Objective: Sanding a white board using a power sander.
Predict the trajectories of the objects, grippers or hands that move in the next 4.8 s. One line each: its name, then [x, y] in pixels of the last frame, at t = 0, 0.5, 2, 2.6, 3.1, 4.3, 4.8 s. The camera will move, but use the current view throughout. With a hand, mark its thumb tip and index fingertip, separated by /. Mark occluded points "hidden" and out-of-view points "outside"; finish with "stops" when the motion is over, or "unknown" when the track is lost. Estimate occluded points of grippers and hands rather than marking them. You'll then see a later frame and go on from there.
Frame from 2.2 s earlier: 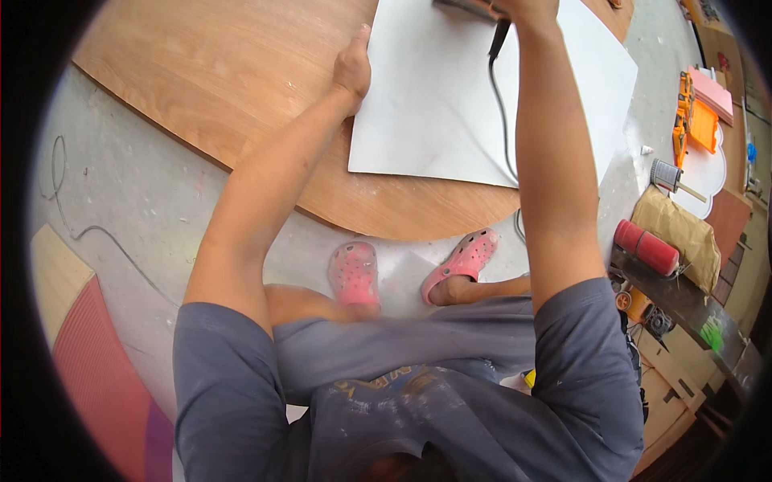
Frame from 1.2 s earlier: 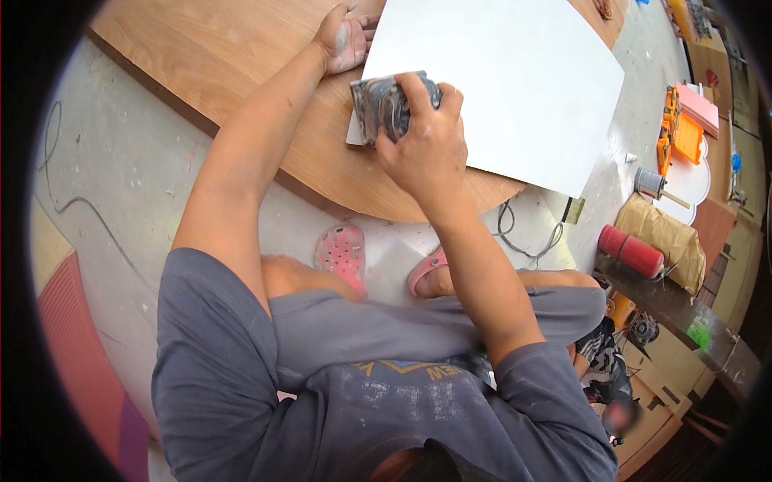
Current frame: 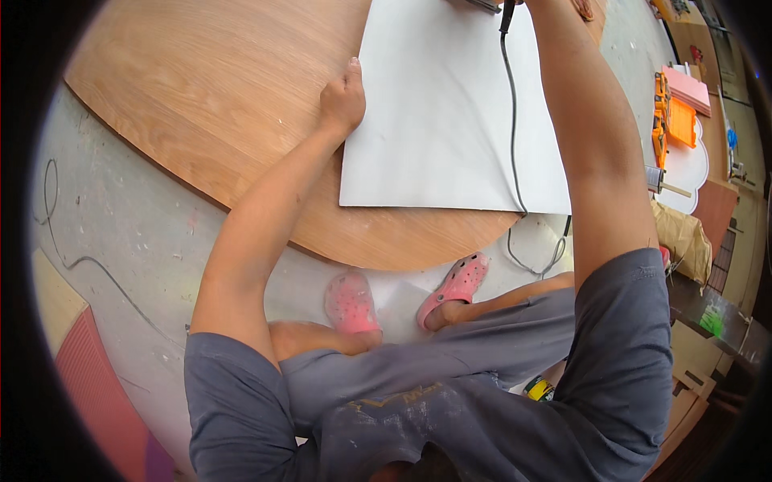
corded power sander: [485, 4] [448, 61] [500, 1] [502, 2] [494, 26] [495, 11] outside
right hand: outside [462, 68]/[492, 26] outside outside [506, 27]/outside [504, 9]/outside outside

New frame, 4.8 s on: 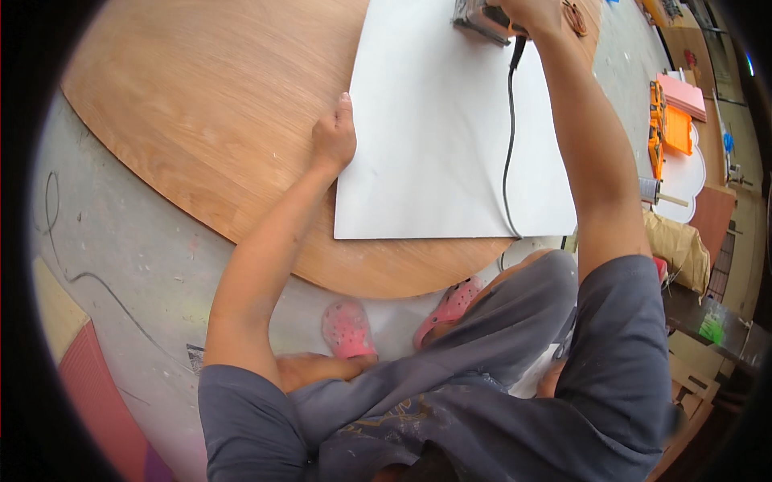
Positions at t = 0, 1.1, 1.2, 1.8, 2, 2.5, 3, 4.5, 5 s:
corded power sander: [482, 18] [396, 32] [398, 28] [373, 49] [383, 21] [369, 37] [396, 211] [431, 121] [468, 117]
left hand: [346, 93]/[355, 117] [353, 181]/[357, 148] [354, 179]/[357, 146] [344, 123]/[370, 139] [329, 114]/[368, 137] [288, 99]/[356, 123] [319, 96]/[343, 118] [342, 119]/[336, 128] [390, 175]/[383, 128]
right hand: outside [403, 12]/outside outside [392, 42]/outside outside [384, 26]/outside [405, 235]/[409, 189] [441, 133]/[467, 81] [473, 128]/[511, 84]

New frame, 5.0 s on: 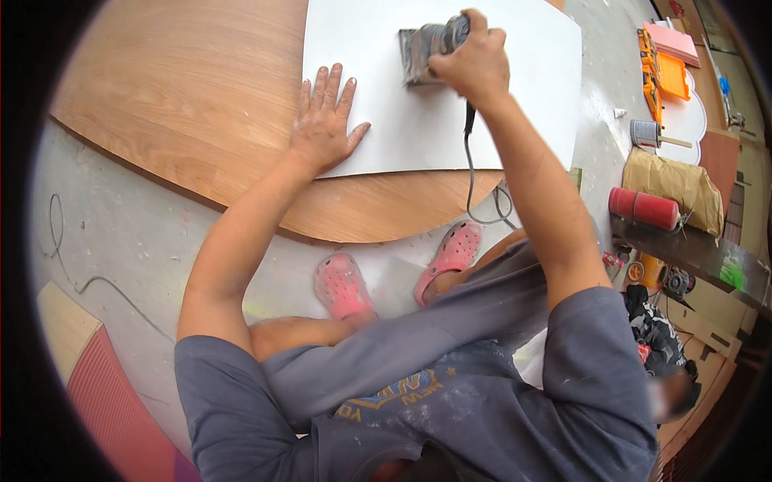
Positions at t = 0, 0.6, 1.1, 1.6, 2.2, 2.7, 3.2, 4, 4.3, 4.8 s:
corded power sander: [431, 52] outside [460, 35] [425, 140] [441, 23] [408, 32] outside [439, 3] [462, 66] [442, 42]
left hand: [364, 123]/[351, 78] [364, 130]/[358, 86] [359, 119]/[360, 85] [349, 122]/[341, 83] [409, 84]/[359, 26] [404, 38]/outside outside outside [444, 81]/[473, 46] [427, 57]/[455, 13]
right hand: [437, 62]/[469, 15] outside [480, 24]/outside [442, 175]/[432, 122] [432, 10]/outside [541, 122]/[560, 113] [535, 127]/[556, 128] [537, 130]/[557, 130] stops

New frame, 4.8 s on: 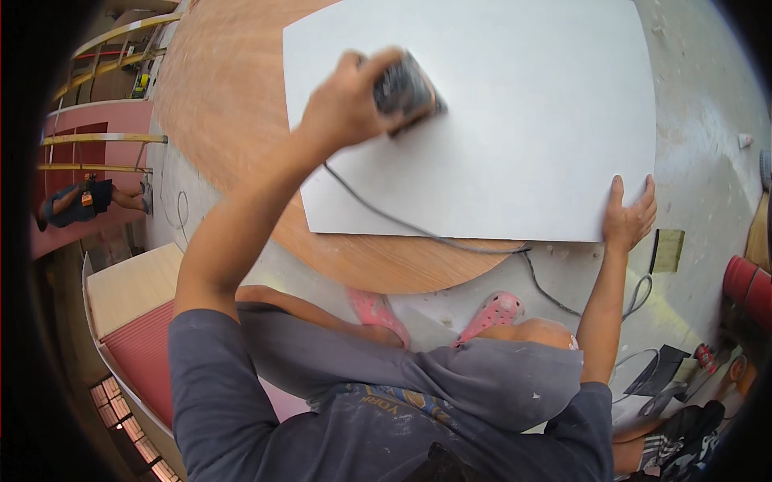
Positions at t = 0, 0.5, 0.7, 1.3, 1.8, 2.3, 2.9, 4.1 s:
corded power sander: [405, 92] [472, 27] [411, 12] [439, 3] [454, 19] [444, 16] [423, 5] [458, 164]
left hand: [399, 112]/[404, 54] [459, 18]/outside [416, 8]/outside outside [456, 3]/outside [446, 1]/outside outside [440, 191]/[466, 141]

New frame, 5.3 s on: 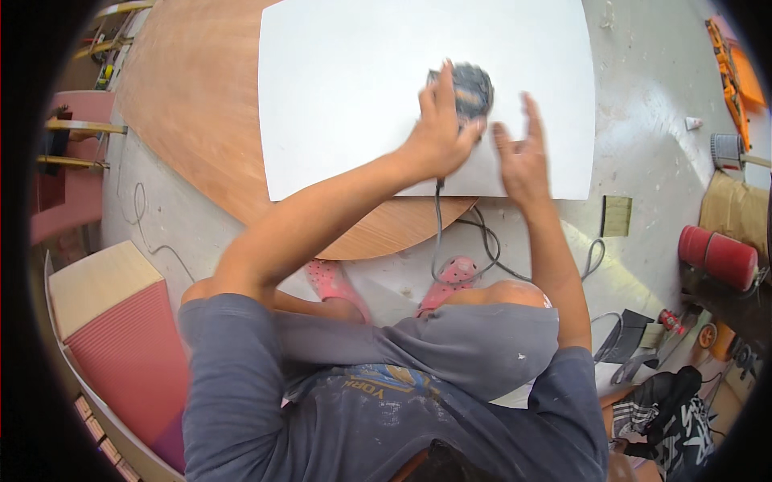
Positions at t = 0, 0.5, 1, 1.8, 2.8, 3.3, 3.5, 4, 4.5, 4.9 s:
corded power sander: [466, 93] [431, 112] outside outside outside outside [362, 0] outside outside outside
left hand: [484, 129]/[446, 67] [337, 141]/[329, 98] [349, 146]/[339, 101] unknown
right hand: [491, 129]/[528, 99] [436, 121]/[448, 70] outside outside outside outside outside outside outside outside

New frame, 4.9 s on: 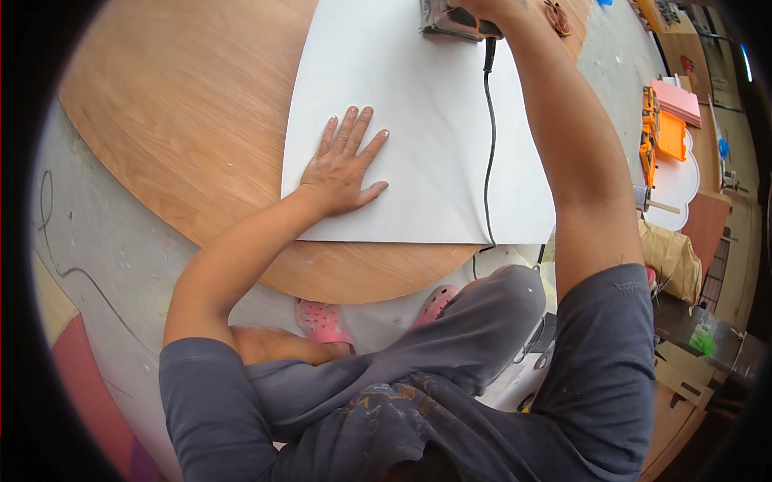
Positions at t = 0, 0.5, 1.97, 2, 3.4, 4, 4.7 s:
corded power sander: [452, 18] [408, 54] [469, 41] [464, 37] [441, 15] [488, 61] [438, 46]
left hand: [382, 183]/[384, 131] [380, 182]/[380, 128] [326, 153]/[279, 128] [327, 153]/[280, 128] [323, 147]/[277, 118] [322, 149]/[276, 121] [316, 145]/[270, 118]
right hand: outside [428, 57]/[432, 14] [473, 46]/[489, 19] [469, 39]/[486, 13] [452, 7]/outside [498, 65]/[518, 38] [443, 65]/[456, 35]

